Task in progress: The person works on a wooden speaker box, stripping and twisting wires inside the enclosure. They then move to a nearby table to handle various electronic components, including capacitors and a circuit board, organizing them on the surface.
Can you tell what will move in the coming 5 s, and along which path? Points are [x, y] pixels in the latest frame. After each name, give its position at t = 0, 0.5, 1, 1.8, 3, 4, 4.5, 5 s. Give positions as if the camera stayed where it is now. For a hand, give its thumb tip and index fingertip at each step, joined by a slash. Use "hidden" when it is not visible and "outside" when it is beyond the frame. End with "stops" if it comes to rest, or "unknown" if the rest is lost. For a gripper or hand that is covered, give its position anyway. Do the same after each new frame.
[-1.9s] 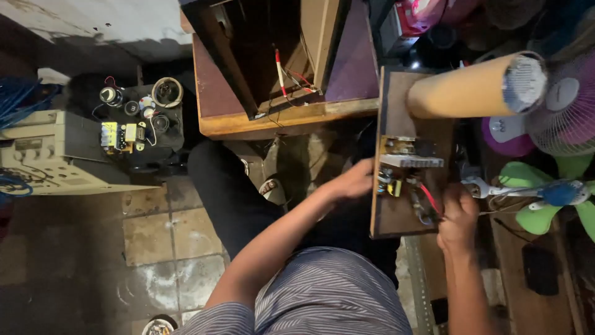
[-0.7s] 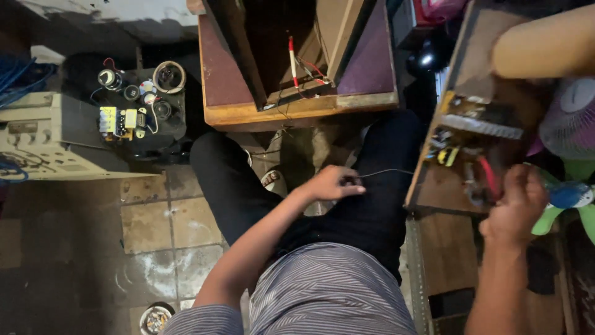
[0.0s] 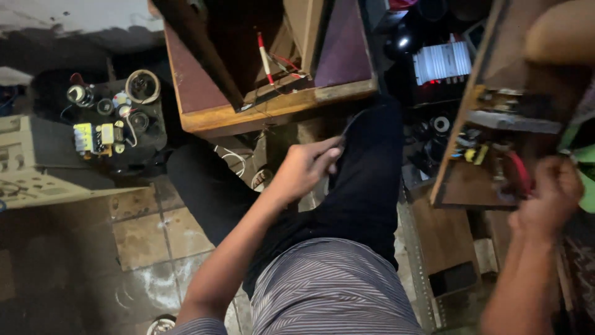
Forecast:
wooden panel with circuit board and cardboard tube: [511, 114] [471, 134] [429, 133] [590, 260] [463, 238] [441, 225] stops
left hand: [336, 152]/[346, 136] [406, 173]/[410, 167] [389, 172]/[384, 167] [414, 209]/[418, 204] [407, 213]/[413, 214] [416, 201]/[415, 192] [248, 104]/[203, 89] [245, 90]/[217, 75]
right hand: [545, 164]/[538, 171] [450, 155]/[445, 159] [441, 155]/[435, 171] [538, 277]/[525, 282] [443, 264]/[435, 264] [461, 261]/[462, 265] unknown

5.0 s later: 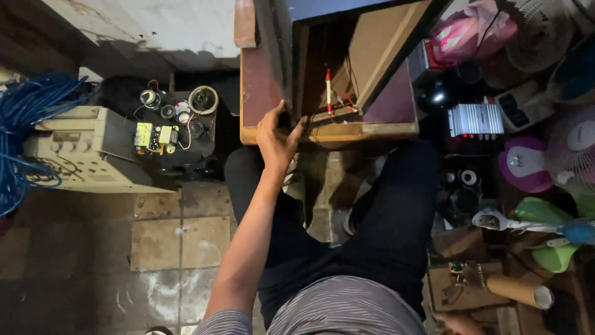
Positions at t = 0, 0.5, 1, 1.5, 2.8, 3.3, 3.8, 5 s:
red and white wire bundle: [328, 91] [328, 91] [328, 91] [328, 91] [296, 108] [297, 109] [325, 95] [322, 105]
left hand: [304, 120]/[282, 104] [298, 122]/[279, 105] [302, 129]/[277, 107] [282, 145]/[280, 135] [292, 121]/[305, 123] [292, 122]/[306, 123] [351, 94]/[349, 90] [345, 106]/[347, 97]
right hand: [429, 311]/[435, 324] [435, 271]/[439, 281] [425, 227]/[433, 235] [425, 225]/[434, 230] [335, 136]/[335, 128] [330, 126]/[334, 115] [357, 98]/[362, 85] [353, 110]/[352, 105]

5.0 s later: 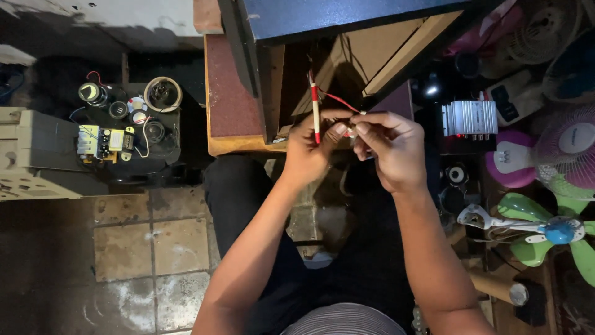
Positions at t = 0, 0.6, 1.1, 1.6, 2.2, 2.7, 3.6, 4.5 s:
red and white wire bundle: [316, 114] [303, 111] [302, 112] [305, 111] [301, 111] [306, 112] [313, 113] [377, 88]
left hand: [348, 125]/[352, 113] [345, 130]/[339, 110] [342, 126]/[331, 103] [341, 124]/[334, 103] [339, 122]/[329, 105] [343, 124]/[334, 106] [309, 112]/[348, 99] [325, 130]/[309, 104]
right hand: [357, 126]/[356, 119] [348, 125]/[346, 121] [344, 123]/[342, 119] [353, 123]/[351, 117] [352, 121]/[348, 117] [348, 124]/[348, 117] [361, 143]/[354, 138] [417, 118]/[400, 123]

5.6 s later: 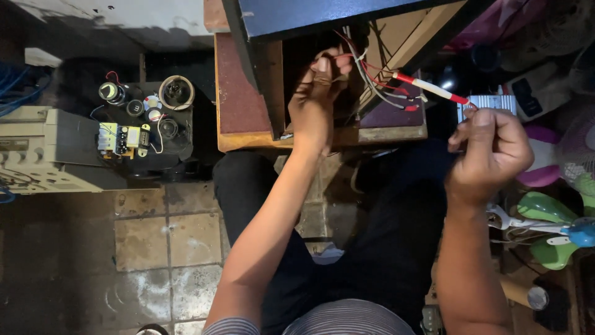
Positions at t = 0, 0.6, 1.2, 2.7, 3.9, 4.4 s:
red and white wire bundle: [428, 87] [405, 108] [400, 107] [354, 106] [351, 97] [341, 103]
left hand: [324, 65]/[336, 54] [327, 51]/[344, 49] [361, 73]/[363, 52] [388, 124]/[389, 124] [379, 120]/[384, 121] [366, 129]/[375, 117]
right hand: [484, 112]/[468, 122] [443, 124]/[447, 120] [451, 117]/[462, 113] [395, 123]/[401, 119] [387, 121]/[381, 120] [378, 125]/[378, 121]

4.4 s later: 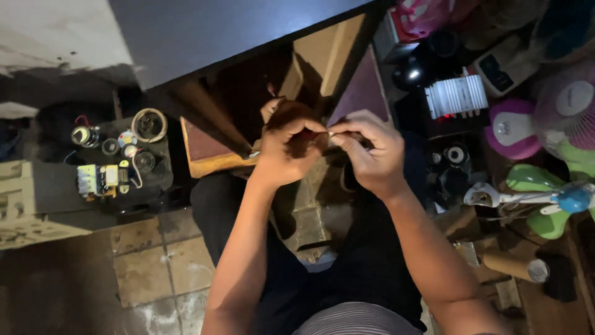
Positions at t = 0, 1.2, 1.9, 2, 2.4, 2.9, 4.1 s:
red and white wire bundle: [293, 116] [292, 110] [312, 127] [312, 126] [311, 123] [309, 120] [286, 116]
white cable: hidden [224, 194] [224, 194] [226, 190] [219, 192] [178, 203] [93, 167]
left hand: [323, 137]/[327, 125] [262, 236]/[270, 230] [242, 209]/[232, 204] [245, 204]/[240, 198] [231, 202]/[232, 196] [200, 220]/[204, 209] [130, 161]/[110, 143]
right hand: [332, 133]/[331, 129] [326, 129]/[327, 128] [338, 127]/[343, 127] [344, 127]/[347, 125] [336, 128]/[346, 129] [338, 126]/[339, 126] [323, 135]/[322, 133]

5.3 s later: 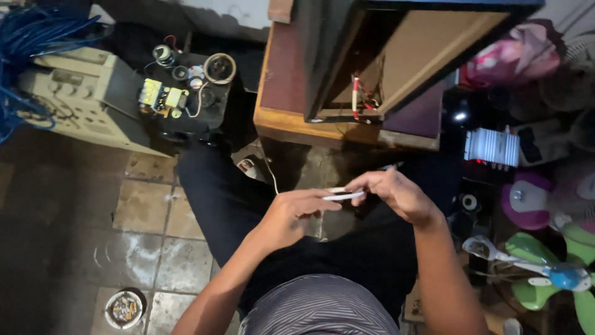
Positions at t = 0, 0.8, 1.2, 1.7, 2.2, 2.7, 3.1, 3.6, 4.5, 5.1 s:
white cable: [342, 196] [382, 211] [365, 224] [354, 223] [371, 213] [387, 174] [382, 164] [383, 161] [386, 152] [375, 148]
left hand: [310, 210]/[338, 208] [372, 183]/[383, 194] [369, 155]/[376, 174] [363, 168]/[372, 186] [382, 162]/[385, 166] [369, 133]/[366, 109] [364, 127]/[362, 118] [364, 127]/[356, 120] [393, 136]/[389, 125] [370, 131]/[369, 129]
right hand: [389, 170]/[347, 189] [395, 197]/[410, 225] [364, 228]/[387, 245] [351, 209]/[355, 197] [386, 182]/[381, 169] [400, 139]/[397, 133] [382, 127]/[383, 126] [382, 129]/[381, 128] [390, 134]/[389, 120] [401, 134]/[404, 131]

